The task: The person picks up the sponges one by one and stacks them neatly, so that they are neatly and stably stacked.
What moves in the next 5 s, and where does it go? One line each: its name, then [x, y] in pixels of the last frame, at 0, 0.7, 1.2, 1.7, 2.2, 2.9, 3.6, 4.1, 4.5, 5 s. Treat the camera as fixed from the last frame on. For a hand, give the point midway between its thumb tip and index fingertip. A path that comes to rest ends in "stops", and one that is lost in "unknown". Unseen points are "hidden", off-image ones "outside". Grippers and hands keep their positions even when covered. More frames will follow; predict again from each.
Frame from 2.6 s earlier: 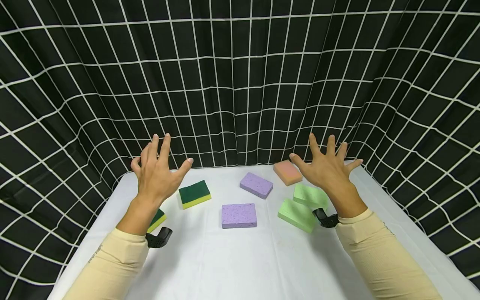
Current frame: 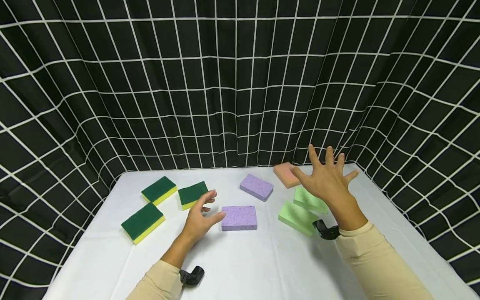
light green sponge: [298, 217] [298, 217] [298, 217] [298, 217] [298, 217] [298, 217] [298, 217] [298, 217] [300, 213] [306, 200]
left hand: [225, 202] [228, 211] [230, 216] stops

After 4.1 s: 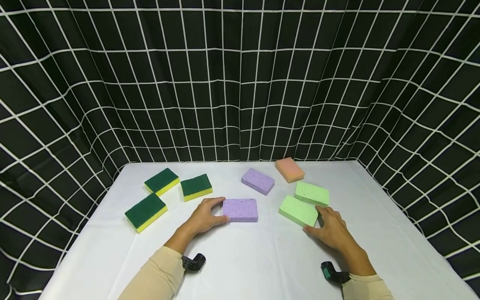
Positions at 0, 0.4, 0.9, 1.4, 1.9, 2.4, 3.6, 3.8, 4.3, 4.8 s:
light green sponge: [299, 211] [301, 208] [308, 195] [303, 187] [289, 185] [273, 184] [245, 195] [243, 198] [242, 201] [242, 203]
right hand: [315, 218] [318, 212] [325, 200] [323, 192] [309, 188] [292, 186] [262, 196] [260, 198] [259, 201] [258, 202]

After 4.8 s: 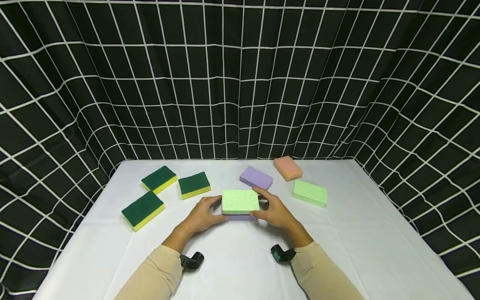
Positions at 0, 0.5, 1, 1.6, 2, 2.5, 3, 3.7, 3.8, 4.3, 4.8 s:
right hand: [257, 201] [257, 202] [256, 203] [256, 204] [258, 202] [302, 174] [334, 166] [340, 175] [336, 180] [328, 188] [324, 191]

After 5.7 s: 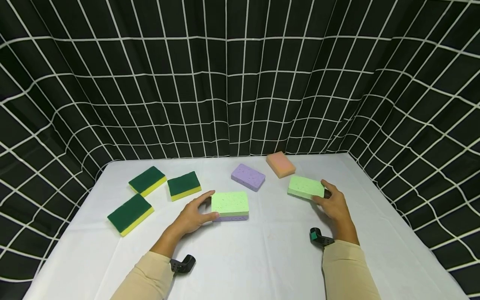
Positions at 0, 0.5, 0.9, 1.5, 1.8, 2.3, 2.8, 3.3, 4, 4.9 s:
light green sponge: [306, 187] [306, 182] [308, 176] [301, 167] [288, 168] [267, 175] [256, 179] [241, 185] [232, 195] [230, 199]
right hand: [323, 188] [324, 184] [325, 177] [319, 170] [305, 170] [286, 175] [274, 180] [260, 185] [249, 193] [246, 197]

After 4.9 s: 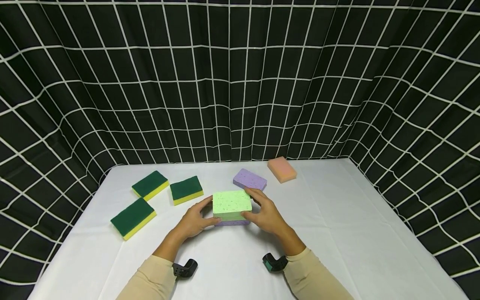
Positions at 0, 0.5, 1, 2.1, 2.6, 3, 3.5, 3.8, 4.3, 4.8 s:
right hand: [248, 201] [249, 201] [249, 201] [250, 202] [251, 200] [269, 182] [276, 171] [273, 173] [269, 177] [267, 184]

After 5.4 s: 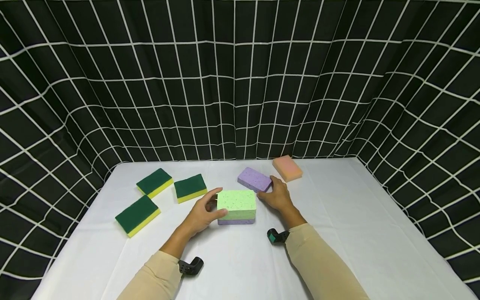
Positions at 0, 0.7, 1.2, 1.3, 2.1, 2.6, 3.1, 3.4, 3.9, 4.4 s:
purple sponge: [255, 180] [264, 181] [266, 178] [266, 178] [259, 174] [253, 177] [244, 182] [240, 185] [236, 190] [234, 195]
right hand: [270, 184] [281, 184] [284, 181] [284, 181] [278, 177] [274, 179] [265, 183] [261, 185] [256, 189] [254, 192]

